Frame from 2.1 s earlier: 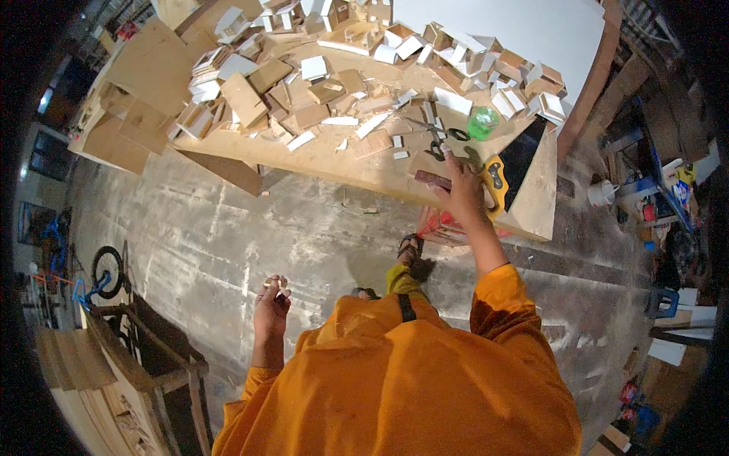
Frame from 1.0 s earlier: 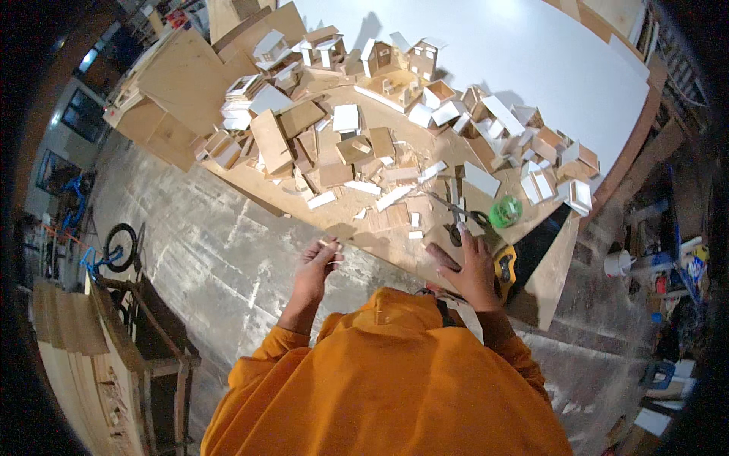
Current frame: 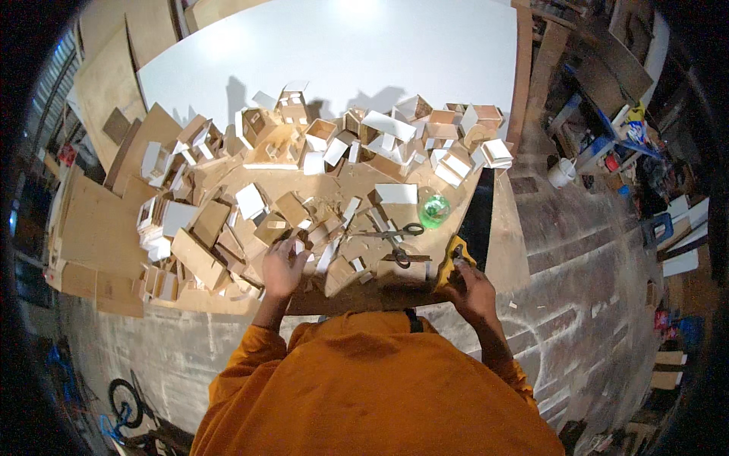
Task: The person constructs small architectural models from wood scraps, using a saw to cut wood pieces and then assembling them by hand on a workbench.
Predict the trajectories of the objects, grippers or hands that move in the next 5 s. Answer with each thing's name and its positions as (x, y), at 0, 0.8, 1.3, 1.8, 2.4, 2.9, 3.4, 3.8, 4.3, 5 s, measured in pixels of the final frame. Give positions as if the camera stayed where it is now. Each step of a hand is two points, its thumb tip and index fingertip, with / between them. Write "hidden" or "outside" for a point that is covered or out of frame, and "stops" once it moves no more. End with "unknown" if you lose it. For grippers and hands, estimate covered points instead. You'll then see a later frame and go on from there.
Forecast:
hand saw with yellow handle: (472, 231) (482, 240) (493, 245) (493, 243) (492, 244) (492, 244) (491, 241) (492, 243) (494, 244) (500, 258)
small wooden model assembly: (297, 243) hidden hidden (364, 223) (366, 224) (347, 229) hidden hidden hidden hidden
left hand: (306, 253)/(295, 239) (376, 238)/(383, 216) (369, 228)/(372, 218) (369, 220)/(370, 218) (361, 214)/(364, 215) (335, 222)/(348, 220) (329, 214)/(330, 220) (331, 233)/(333, 217) (362, 285)/(364, 275) (422, 287)/(423, 283)
right hand: (450, 288)/(460, 261) (469, 308)/(480, 276) (482, 302)/(505, 279) (481, 303)/(503, 277) (481, 301)/(503, 277) (477, 300)/(502, 278) (475, 298)/(503, 276) (477, 299)/(505, 274) (478, 300)/(503, 279) (494, 314)/(516, 296)

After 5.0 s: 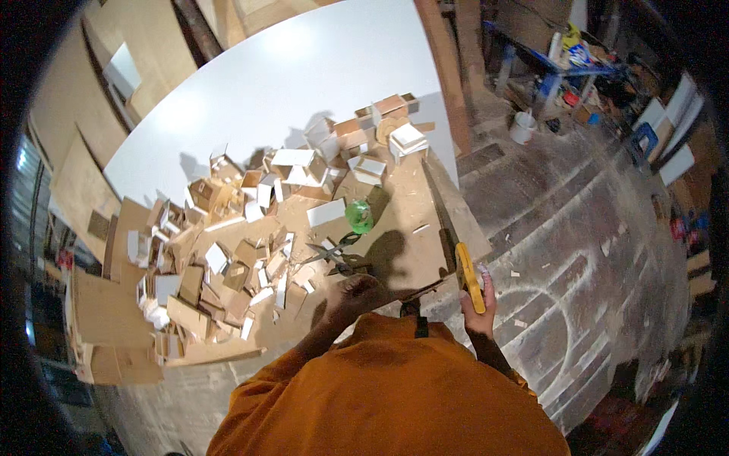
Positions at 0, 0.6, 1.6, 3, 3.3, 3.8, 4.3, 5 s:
hand saw with yellow handle: (454, 237) (475, 285) (440, 300) (438, 293) (440, 295) (462, 306) (480, 318) (458, 317)
small flat plywood piece: (370, 285) (430, 259) (423, 259) (422, 259) (423, 259) (433, 265) (437, 260) (430, 250)
left hand: (374, 290)/(376, 286) (434, 259)/(435, 253) (425, 258)/(424, 259) (423, 259)/(424, 257) (423, 257)/(426, 253) (433, 263)/(437, 260) (431, 262)/(442, 257) (432, 255)/(433, 249)
right hand: (461, 295)/(482, 270) (464, 348)/(481, 328) (427, 368)/(447, 346) (419, 369)/(440, 344) (427, 370)/(447, 345) (453, 373)/(476, 350) (472, 384)/(490, 360) (448, 384)/(470, 361)

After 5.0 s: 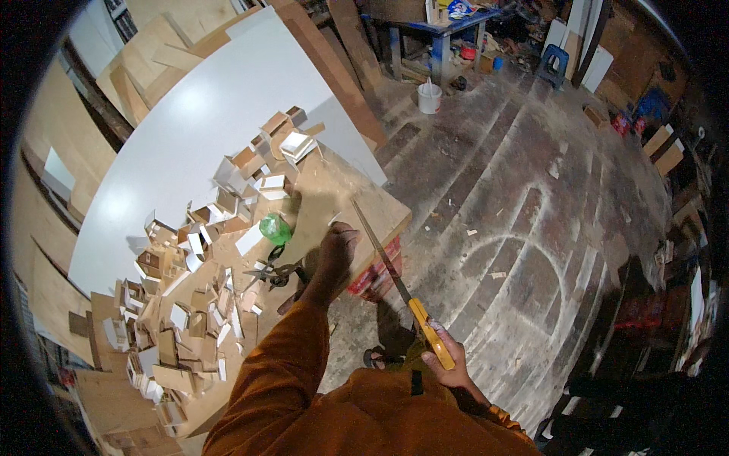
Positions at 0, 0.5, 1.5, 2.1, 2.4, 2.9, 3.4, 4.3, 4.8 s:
hand saw with yellow handle: (400, 285) (385, 288) (385, 289) (383, 289) (377, 276) (380, 274) (388, 277) (389, 285) (382, 272)
right hand: (422, 354)/(433, 323) (407, 357)/(414, 327) (405, 363)/(412, 330) (404, 366)/(411, 333) (396, 352)/(403, 319) (400, 350)/(411, 316) (404, 352)/(418, 321) (406, 359)/(418, 324) (395, 339)/(408, 307)

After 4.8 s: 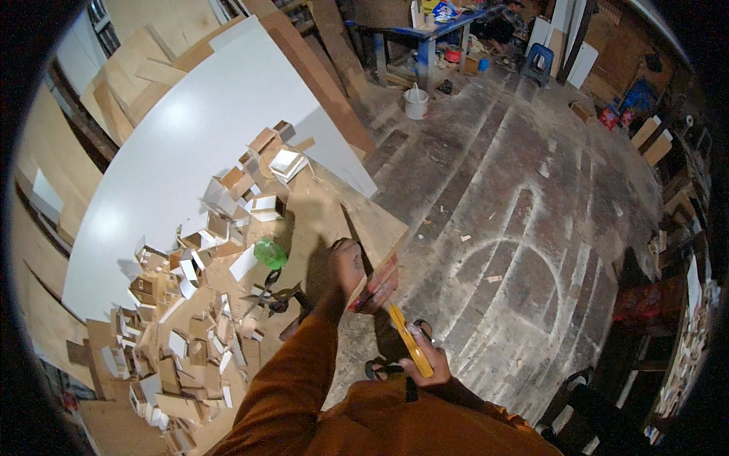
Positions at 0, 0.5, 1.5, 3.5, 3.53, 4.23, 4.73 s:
hand saw with yellow handle: (384, 292) (373, 271) (417, 288) (335, 231) (334, 230) (326, 233) (316, 236)
small flat plywood piece: hidden hidden (362, 254) (261, 336) (260, 336) hidden hidden
left hand: (358, 255)/(357, 253) (358, 254)/(359, 253) (367, 253)/(361, 240) (260, 344)/(257, 340) (259, 344)/(256, 340) (204, 352)/(191, 338) (219, 382)/(210, 369)
right hand: (401, 358)/(412, 326) (385, 338)/(395, 309) (442, 347)/(453, 314) (349, 301)/(339, 267) (349, 300)/(339, 267) (345, 299)/(331, 254) (291, 322)/(271, 284)

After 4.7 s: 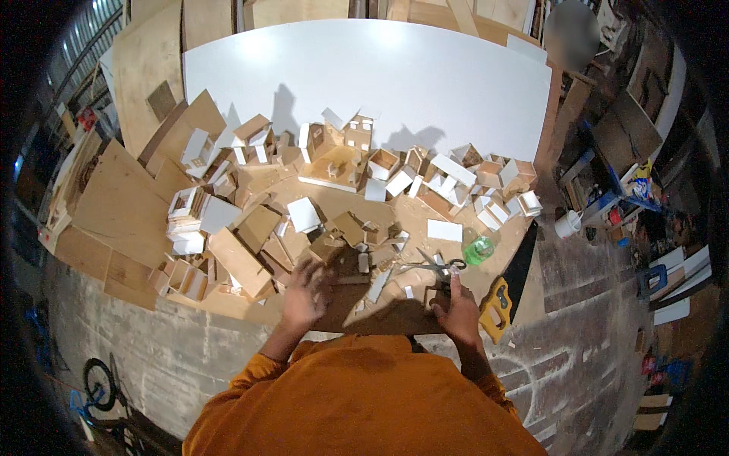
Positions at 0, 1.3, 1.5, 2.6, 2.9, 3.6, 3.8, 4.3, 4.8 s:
small wooden model assembly: hidden hidden hidden (364, 279) (352, 271) (368, 283) (370, 285) (378, 283) (372, 286)
small flat plywood piece: hidden hidden (372, 259) (390, 276) (405, 258) (386, 263) (386, 261) (382, 263) (394, 270)
left hand: (323, 289)/(329, 273) (336, 335)/(339, 325) (344, 303)/(339, 284) (365, 276)/(366, 276) (349, 271)/(351, 270) (362, 272)/(368, 262) (361, 270)/(371, 265) (375, 274)/(377, 267) (393, 287)/(384, 262)
right hand: (438, 306)/(460, 270) (388, 256)/(393, 213) (384, 254)/(387, 227) (402, 278)/(400, 240) (413, 266)/(411, 231) (394, 273)/(400, 223) (395, 269)/(402, 220) (405, 257)/(396, 231) (404, 260)/(387, 243)

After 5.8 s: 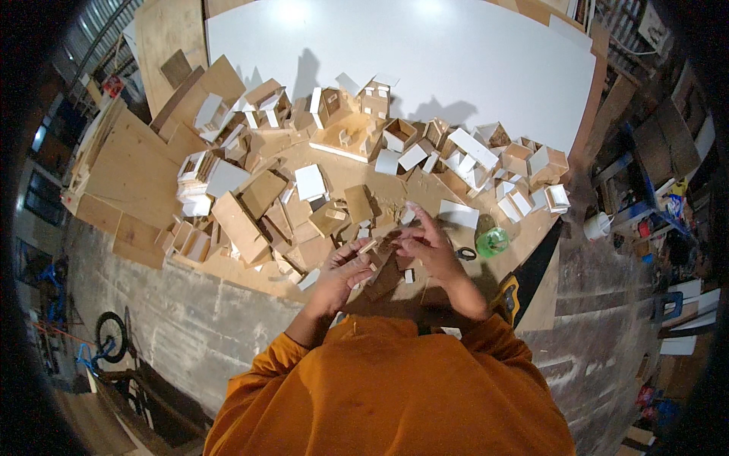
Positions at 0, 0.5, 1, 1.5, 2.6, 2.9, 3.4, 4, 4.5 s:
small wooden model assembly: (367, 250) (343, 255) (326, 264) (316, 286) (345, 274) (350, 274) (360, 263) (372, 247) (366, 246)
small flat plywood piece: (391, 238) (410, 249) hidden hidden hidden hidden hidden hidden hidden
narrow wooden strip: hidden hidden hidden (392, 224) (367, 275) (376, 272) (386, 270) (392, 257) (393, 249)
left hand: (362, 256)/(367, 247) (336, 256)/(340, 255) (312, 266)/(327, 258) (301, 287)/(320, 276) (344, 289)/(339, 264) (356, 289)/(345, 262) (364, 280)/(355, 255) (372, 263)/(367, 240) (368, 263)/(359, 239)
right hand: (404, 243)/(411, 205) (421, 255)/(424, 216) (417, 248)/(412, 210) (406, 229)/(400, 194) (379, 284)/(388, 227) (384, 281)/(388, 233) (394, 276)/(396, 234) (400, 265)/(407, 225) (400, 261)/(413, 220)

